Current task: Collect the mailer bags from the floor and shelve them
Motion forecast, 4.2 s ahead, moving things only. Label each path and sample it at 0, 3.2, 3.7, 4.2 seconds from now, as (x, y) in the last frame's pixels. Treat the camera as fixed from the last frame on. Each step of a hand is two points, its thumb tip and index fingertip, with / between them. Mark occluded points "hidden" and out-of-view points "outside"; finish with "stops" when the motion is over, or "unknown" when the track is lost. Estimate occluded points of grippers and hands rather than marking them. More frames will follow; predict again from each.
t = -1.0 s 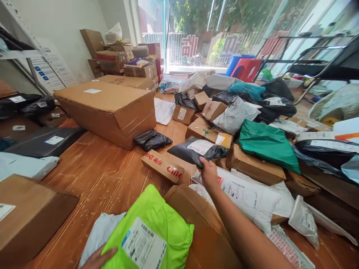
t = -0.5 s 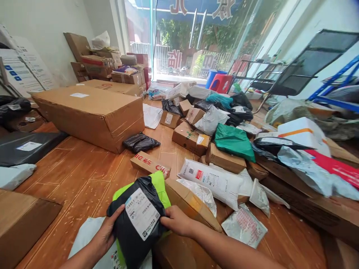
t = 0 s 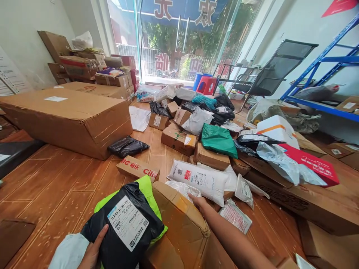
lime green mailer bag: (147, 194) hidden (173, 249) hidden
dark gray mailer bag with white label: (125, 224) hidden (160, 220) (162, 243)
small white plastic mailer: (184, 191) hidden (181, 259) (145, 259)
long black mailer bag: hidden outside (203, 253) (182, 203)
right hand: (186, 190)/(189, 194) outside unknown

